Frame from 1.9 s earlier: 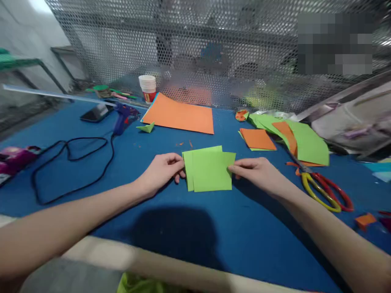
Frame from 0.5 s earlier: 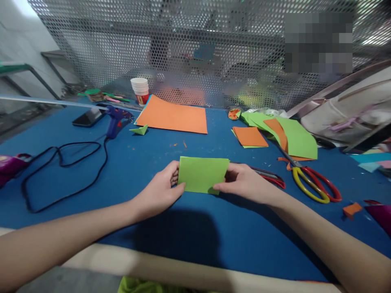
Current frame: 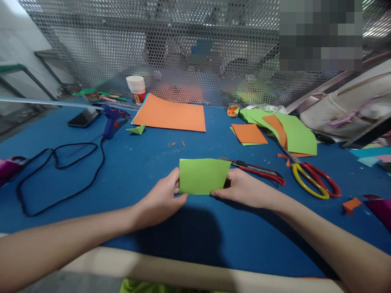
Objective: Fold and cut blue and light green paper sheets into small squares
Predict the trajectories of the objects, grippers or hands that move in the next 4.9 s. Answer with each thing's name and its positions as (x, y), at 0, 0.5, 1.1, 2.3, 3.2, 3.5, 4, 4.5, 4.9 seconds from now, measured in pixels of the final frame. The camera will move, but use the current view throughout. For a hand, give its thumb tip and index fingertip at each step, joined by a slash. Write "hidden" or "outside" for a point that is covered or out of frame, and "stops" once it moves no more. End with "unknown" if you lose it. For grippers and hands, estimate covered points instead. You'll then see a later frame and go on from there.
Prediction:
red and black utility knife: (255, 170) (255, 170) (255, 170) (256, 194) (248, 208) (244, 209) (243, 210) (240, 211) (236, 209)
left hand: (188, 195)/(198, 173) (191, 194)/(200, 172) (195, 165)/(197, 160) (195, 166)/(190, 168) (196, 168)/(192, 170) (192, 169)/(198, 156) (198, 186)/(213, 190) stops
right hand: (213, 194)/(205, 193) (215, 190)/(213, 191) (214, 190)/(209, 187) (264, 204)/(248, 190) (256, 216)/(241, 205) (256, 222)/(242, 209) (258, 224)/(241, 209) (254, 225)/(238, 210) (251, 224)/(236, 209)

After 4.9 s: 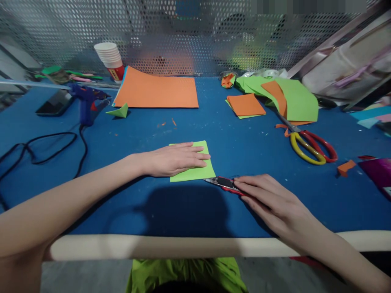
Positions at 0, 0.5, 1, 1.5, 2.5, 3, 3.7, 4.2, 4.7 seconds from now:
red and black utility knife: (232, 186) (231, 187) (227, 188) (223, 189) (213, 188) (209, 188) (206, 191) (253, 163) (259, 162)
right hand: (248, 197)/(232, 186) (247, 199)/(229, 188) (242, 199)/(226, 187) (239, 199)/(224, 187) (229, 201)/(213, 189) (227, 200)/(209, 189) (221, 200)/(203, 189) (266, 176)/(255, 164) (228, 154)/(219, 144)

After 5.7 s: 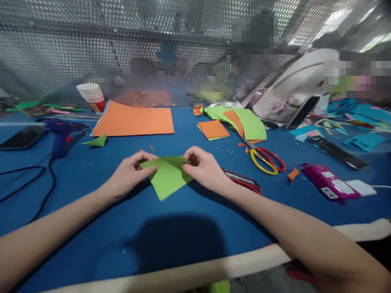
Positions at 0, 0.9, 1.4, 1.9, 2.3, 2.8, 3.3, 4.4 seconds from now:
light green paper squares: (167, 175) (166, 168) (184, 146) (213, 126) (212, 127) (213, 127) (214, 128) (215, 124)
red and black utility knife: (242, 181) (242, 181) (242, 181) (242, 181) (242, 181) (242, 181) (242, 181) (222, 165)
left hand: (159, 168)/(153, 167) (160, 173)/(163, 168) (182, 152)/(181, 150) (210, 129)/(208, 122) (210, 129)/(206, 121) (207, 131)/(203, 118) (206, 129)/(205, 120) (149, 136)/(149, 131)
right hand: (182, 166)/(185, 164) (181, 173)/(173, 164) (200, 144)/(196, 140) (215, 121)/(217, 118) (217, 124)/(218, 121) unknown

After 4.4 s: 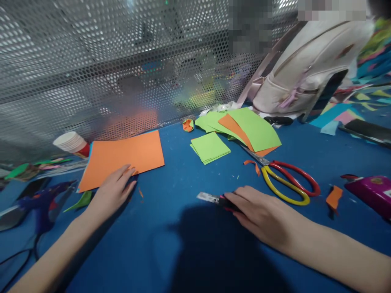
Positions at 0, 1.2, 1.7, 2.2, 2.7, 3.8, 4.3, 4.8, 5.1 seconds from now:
red and black utility knife: (227, 203) (243, 202) stops
large orange paper sheets: (124, 158) (123, 159) (121, 160) (121, 160) (119, 160) (133, 157) stops
left hand: (135, 182)/(136, 171) (126, 171)/(128, 168) (134, 175)/(136, 171) (135, 171)/(136, 171) (136, 171)/(136, 171) (147, 162)/(145, 168) (144, 161)/(143, 169) (138, 165)/(147, 156) (143, 165)/(149, 160)
right hand: (235, 207)/(226, 202) (210, 160)/(214, 158) (164, 165)/(165, 163) (159, 160)/(161, 159) (156, 157)/(158, 158) (174, 161)/(178, 162) (173, 150)/(170, 150) (173, 160)/(169, 158) (173, 161)/(173, 161)

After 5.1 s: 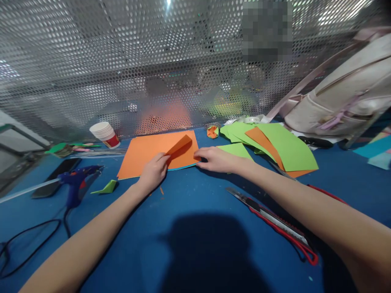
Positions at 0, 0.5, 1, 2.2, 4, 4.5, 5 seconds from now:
red and black utility knife: (274, 221) (274, 221) (274, 221) (274, 221) (283, 221) (281, 200) (303, 216)
large orange paper sheets: (157, 152) (157, 152) (157, 152) (154, 152) (167, 153) stops
large blue paper sheet: hidden hidden (187, 164) (184, 153) (217, 247) (198, 244) (205, 244)
left hand: (167, 162)/(172, 158) (175, 165)/(174, 161) (174, 165)/(175, 162) (162, 159)/(169, 156) (188, 189)/(197, 181) (186, 192)/(196, 185) (203, 168)/(207, 163)
right hand: (197, 163)/(196, 163) (197, 153)/(195, 156) (198, 153)/(197, 157) (198, 160)/(202, 163) (305, 262)/(274, 233) (300, 218)/(286, 205) (246, 158)/(251, 156)

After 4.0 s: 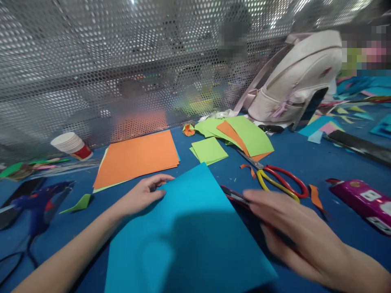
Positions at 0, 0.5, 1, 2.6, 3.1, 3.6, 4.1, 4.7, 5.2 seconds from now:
light green paper squares: (209, 151) (209, 151) (209, 151) (209, 151) (200, 141) (198, 144) (197, 147) (197, 149) (200, 147)
red and black utility knife: (243, 200) (245, 183) (260, 193) stops
stack of small orange and green squares: hidden hidden hidden (206, 140) (199, 136) (198, 137) (197, 143) (199, 144) (198, 140)
large blue paper sheet: (186, 236) (169, 238) (174, 236) stops
left hand: (165, 189)/(175, 180) (165, 192)/(175, 184) (179, 167)/(183, 161) (200, 154)/(200, 149) (189, 145)/(184, 123) (191, 146)/(192, 142) (189, 152)/(192, 147) (189, 153)/(190, 149) (190, 155)/(190, 145)
right hand: (259, 230)/(237, 212) (260, 196)/(251, 186) (216, 151)/(222, 149) (213, 156)/(213, 145) (210, 148)/(205, 144) (206, 147)/(202, 143) (211, 137)/(203, 138) (213, 133)/(213, 143) (208, 147)/(206, 146)

